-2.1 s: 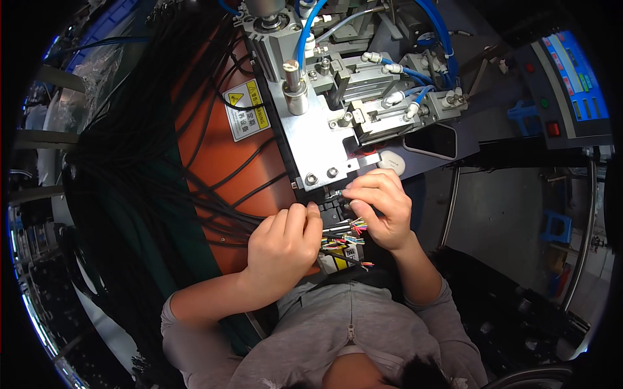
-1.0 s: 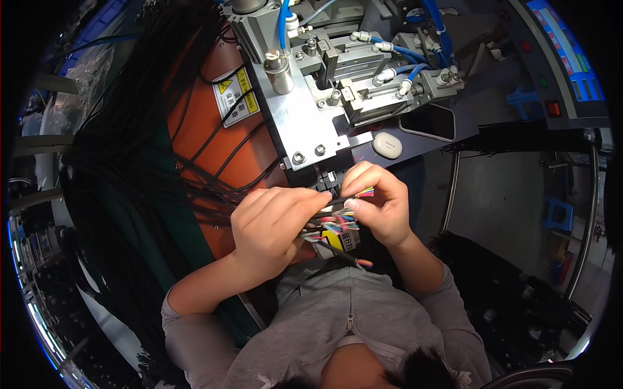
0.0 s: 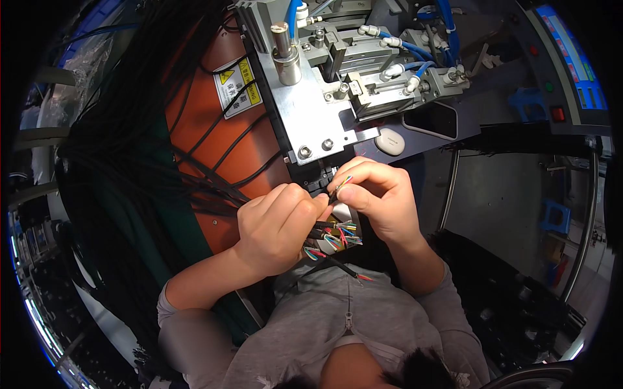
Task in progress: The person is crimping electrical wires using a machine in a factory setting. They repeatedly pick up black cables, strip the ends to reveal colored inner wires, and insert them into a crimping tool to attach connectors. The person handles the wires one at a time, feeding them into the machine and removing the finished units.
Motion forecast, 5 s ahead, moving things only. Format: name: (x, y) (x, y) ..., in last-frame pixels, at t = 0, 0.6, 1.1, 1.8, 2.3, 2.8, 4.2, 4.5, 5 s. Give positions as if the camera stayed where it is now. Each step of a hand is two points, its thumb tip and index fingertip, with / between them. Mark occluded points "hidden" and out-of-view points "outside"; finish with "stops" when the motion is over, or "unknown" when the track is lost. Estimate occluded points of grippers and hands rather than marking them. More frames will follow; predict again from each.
black cable with colored wires: (331, 196) (336, 188) (336, 176) (333, 173) (305, 175) (266, 176) stops
left hand: (326, 207)/(319, 200) (323, 210)/(327, 193) (320, 206)/(337, 179) (316, 196)/(328, 174) (301, 193)/(303, 183) (308, 199)/(322, 179) (325, 198)/(318, 187) stops
right hand: (334, 195)/(336, 184) (345, 192)/(353, 185) (347, 171)/(351, 170) (345, 171)/(344, 173) (349, 160)/(354, 159) (340, 195)/(338, 181) (336, 179)/(352, 168) (331, 189)/(350, 176) (330, 184)/(341, 177)

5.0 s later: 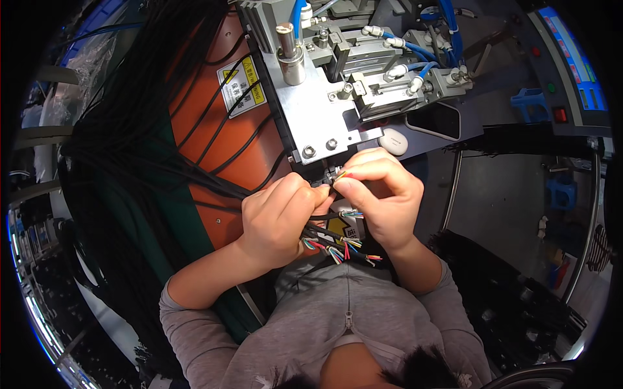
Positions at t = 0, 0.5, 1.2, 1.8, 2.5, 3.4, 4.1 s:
bunch of black cables: (216, 184) (223, 187) (229, 195) (223, 187) (222, 179) (224, 182) (232, 186)
black cable with colored wires: (332, 186) (339, 185) (336, 174) (332, 171) (244, 139) stops
black cable with colored wires: hidden hidden hidden hidden (349, 187) (336, 190) (348, 186)
left hand: (327, 200)/(321, 190) (325, 200)/(330, 189) (317, 194)/(338, 176) (320, 191)/(330, 175) (332, 211)/(334, 183) (335, 199)/(325, 193) (326, 208)/(338, 187)
right hand: (333, 184)/(344, 177) (347, 190)/(353, 184) (350, 175)/(357, 178) (345, 166)/(347, 168) (348, 195)/(351, 181) (336, 191)/(342, 184) (360, 189)/(362, 186)

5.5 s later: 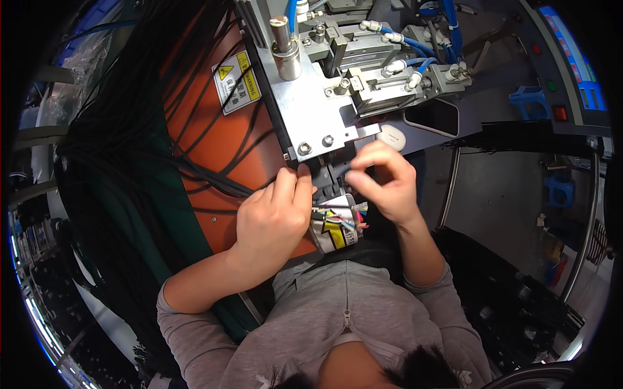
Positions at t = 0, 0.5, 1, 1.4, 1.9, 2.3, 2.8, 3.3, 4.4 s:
bunch of black cables: (219, 183) (217, 179) (217, 182) (217, 182) (216, 180) (220, 181) (226, 186) (225, 189) (247, 167)
black cable with colored wires: (304, 173) (261, 166) (261, 166) (261, 166) (261, 166) (261, 166) (261, 166) (261, 166) hidden
black cable with colored wires: hidden (337, 192) (327, 190) (328, 184) (323, 182) (336, 188) (345, 176) (331, 173) (345, 153)
left hand: (300, 193)/(303, 180) (331, 203)/(329, 186) (323, 201)/(314, 203) (327, 193)/(321, 183) (316, 189)/(316, 182) (326, 196)/(329, 183) (319, 203)/(336, 178) (316, 202)/(330, 176) (343, 180)/(338, 174)
right hand: (347, 178)/(351, 166) (348, 197)/(341, 180) (332, 192)/(340, 179) (340, 187)/(340, 172) (335, 181)/(329, 178) (344, 186)/(346, 176) (355, 173)/(359, 170) (348, 171)/(353, 172) (362, 147)/(368, 152)

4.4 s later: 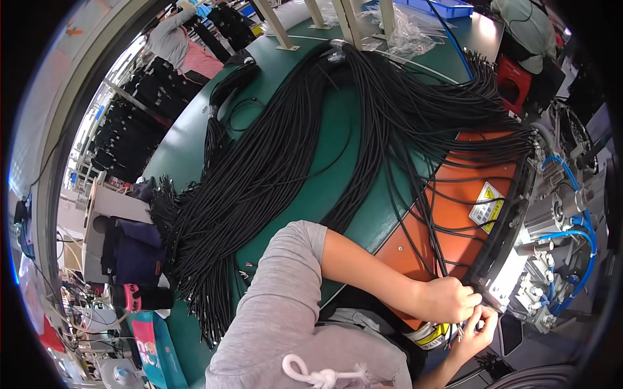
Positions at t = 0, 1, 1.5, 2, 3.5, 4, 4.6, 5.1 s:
bunch of black cables: (431, 243) (436, 233) (440, 227) (439, 223) (445, 234) (434, 241) stops
black cable with colored wires: (477, 301) (481, 296) (483, 293) (483, 291) (457, 267) stops
black cable with colored wires: hidden hidden hidden hidden (472, 312) (483, 307) (486, 312) (478, 312)
left hand: (458, 312)/(460, 306) (460, 306)/(459, 301) (465, 297)/(465, 292) (463, 298)/(467, 295) (461, 311)/(467, 306) (464, 315)/(468, 309) (468, 314)/(472, 306) (449, 317)/(469, 308)
right hand: (479, 307)/(477, 312) (471, 314)/(478, 305) (473, 318)/(482, 309) (464, 311)/(474, 304) (474, 312)/(488, 306) (478, 320)/(478, 316) (480, 316)/(489, 316) (469, 318)/(480, 313)

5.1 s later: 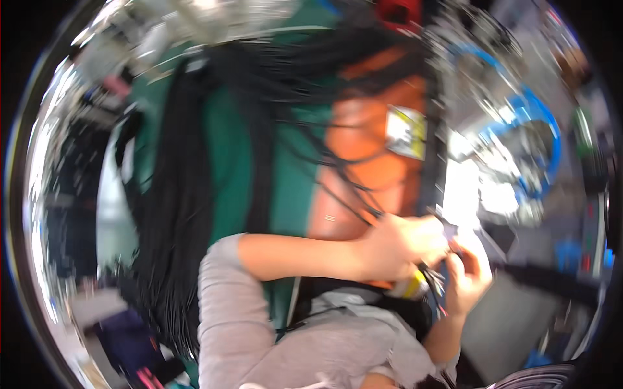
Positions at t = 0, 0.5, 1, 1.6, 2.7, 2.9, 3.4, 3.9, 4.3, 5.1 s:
bunch of black cables: (360, 196) (362, 196) (365, 197) (363, 198) (354, 206) (354, 206) (355, 205) (354, 201) (355, 200) (381, 200)
black cable with colored wires: (449, 245) (436, 257) (436, 255) (437, 259) (435, 242) (433, 242) (435, 240) (434, 239) (430, 241) hidden
left hand: (420, 264)/(435, 248) (423, 261)/(431, 252) (424, 259)/(429, 252) (418, 261)/(431, 252) (415, 254)/(433, 241) (412, 255)/(430, 241) (415, 250)/(436, 240) (417, 249)/(434, 240) (414, 254)/(428, 243) (443, 275)/(467, 265)
right hand: (444, 255)/(452, 245) (435, 261)/(444, 255) (434, 258)/(448, 255) (440, 262)/(446, 256) (439, 247)/(443, 250) (438, 246)/(441, 249) (440, 242)/(443, 242) (438, 241)/(440, 240) (428, 250)/(434, 239) (463, 264)/(466, 260)

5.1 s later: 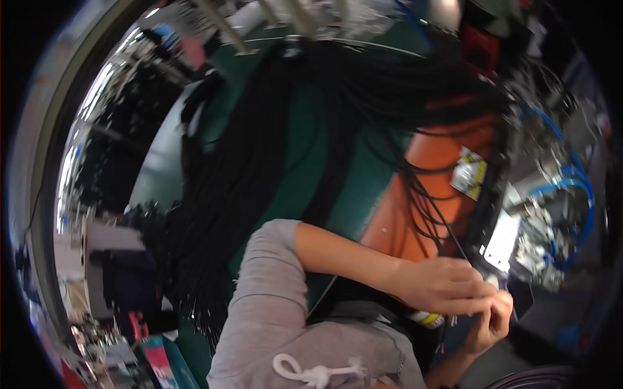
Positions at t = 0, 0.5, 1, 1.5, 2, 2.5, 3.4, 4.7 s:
bunch of black cables: (430, 224) (420, 218) (419, 218) (414, 220) (413, 218) (407, 224) (407, 217) (421, 217)
black cable with colored wires: (490, 301) (482, 293) (480, 291) (474, 285) (459, 288) (467, 282) (459, 271) (448, 229)
left hand: (465, 306)/(489, 300) (466, 294)/(462, 288) (467, 289)/(461, 283) (452, 295)/(461, 286) (444, 282)/(461, 277) (446, 286)/(464, 285) (446, 277)/(459, 271) (454, 290)/(460, 282)
right hand: (483, 304)/(487, 301) (485, 299)/(495, 294) (484, 297)/(481, 294) (476, 285)/(479, 282) (463, 293)/(468, 294) (471, 286)/(473, 283) (463, 276)/(469, 273) (459, 289)/(479, 291)

